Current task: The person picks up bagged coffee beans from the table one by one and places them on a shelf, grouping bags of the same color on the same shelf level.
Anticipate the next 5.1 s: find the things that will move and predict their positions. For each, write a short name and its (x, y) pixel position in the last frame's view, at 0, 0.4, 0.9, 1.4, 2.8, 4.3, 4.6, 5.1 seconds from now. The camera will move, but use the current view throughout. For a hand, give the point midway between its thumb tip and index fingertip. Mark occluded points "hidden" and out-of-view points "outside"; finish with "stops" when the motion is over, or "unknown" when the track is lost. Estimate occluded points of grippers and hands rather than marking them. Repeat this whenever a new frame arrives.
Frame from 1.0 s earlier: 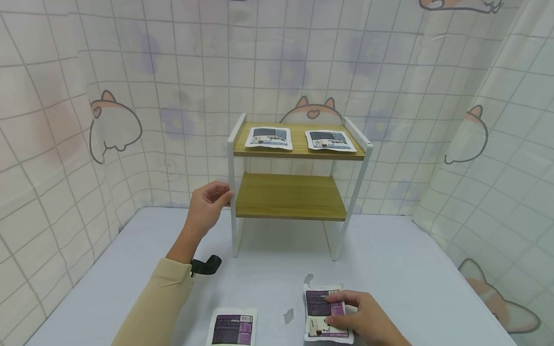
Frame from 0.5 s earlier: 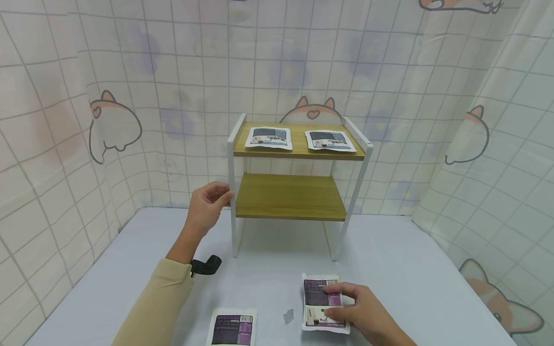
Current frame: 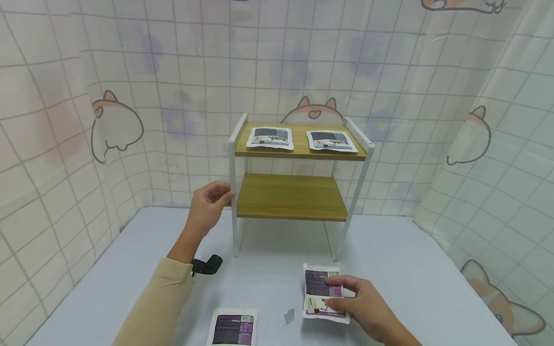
purple and white coffee bean bag: (325, 293) (328, 283) (328, 272) (326, 264) (325, 238) (325, 225) stops
right hand: (323, 287) (325, 277) (325, 266) (324, 258) (324, 233) (324, 225) stops

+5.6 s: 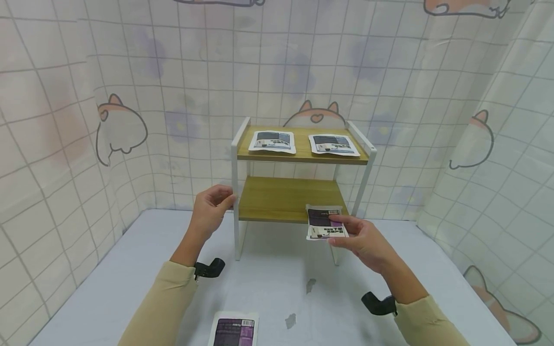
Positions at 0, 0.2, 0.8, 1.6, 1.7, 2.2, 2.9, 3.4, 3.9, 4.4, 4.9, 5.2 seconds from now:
purple and white coffee bean bag: (326, 223) (326, 221) (325, 219) (325, 214) (325, 213) (325, 211) (324, 209) (324, 207) stops
right hand: (326, 226) (327, 225) (326, 223) (326, 221) (326, 220) (327, 218) (328, 217) (327, 216) stops

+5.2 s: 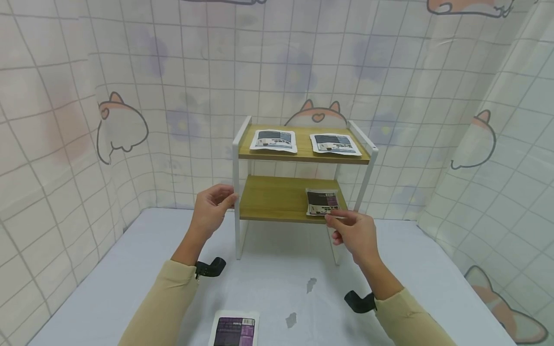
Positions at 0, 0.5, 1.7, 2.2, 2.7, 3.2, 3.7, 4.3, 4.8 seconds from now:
right hand: (324, 214) (317, 220) (273, 281) (260, 303) (250, 313) (244, 320) (242, 323) stops

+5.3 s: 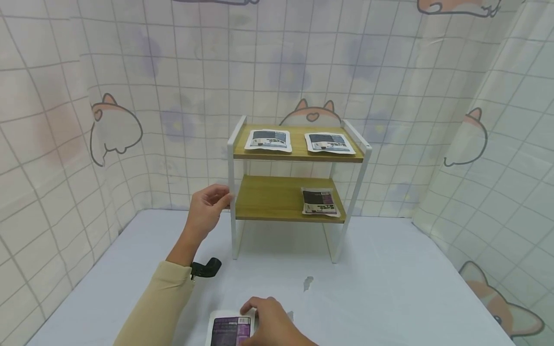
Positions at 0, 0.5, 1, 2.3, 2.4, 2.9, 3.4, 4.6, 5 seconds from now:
purple and white coffee bean bag: (231, 333) (231, 333) (232, 333) (237, 331) (237, 331) (238, 330) (239, 326) (246, 309) (246, 301)
right hand: (240, 324) (242, 324) (243, 325) (241, 323) (242, 323) (242, 322) (243, 318) (250, 302) (252, 295)

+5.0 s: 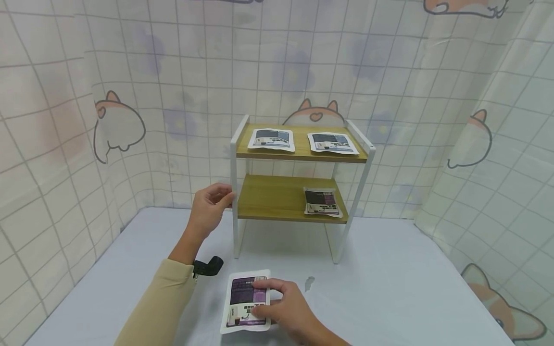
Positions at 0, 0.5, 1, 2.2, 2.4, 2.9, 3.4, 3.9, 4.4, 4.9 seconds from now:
purple and white coffee bean bag: (248, 301) (250, 288) (252, 281) (256, 265) (257, 262) (258, 257) (259, 252) (259, 247) (260, 241) (259, 236)
right hand: (253, 294) (256, 281) (258, 273) (262, 260) (263, 257) (265, 253) (265, 247) (266, 242) (267, 236) (266, 231)

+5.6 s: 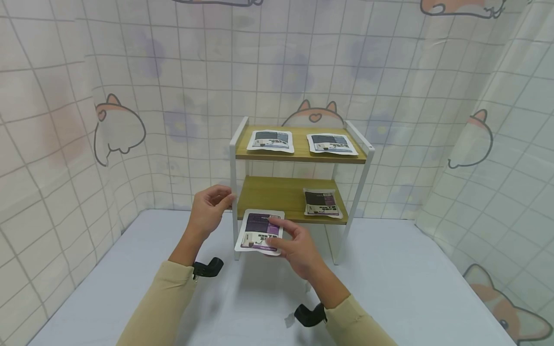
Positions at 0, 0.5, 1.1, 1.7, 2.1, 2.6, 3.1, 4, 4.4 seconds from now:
purple and white coffee bean bag: (261, 232) (262, 228) (262, 225) (262, 224) (261, 225) (262, 222) (262, 220) (264, 216) (264, 215)

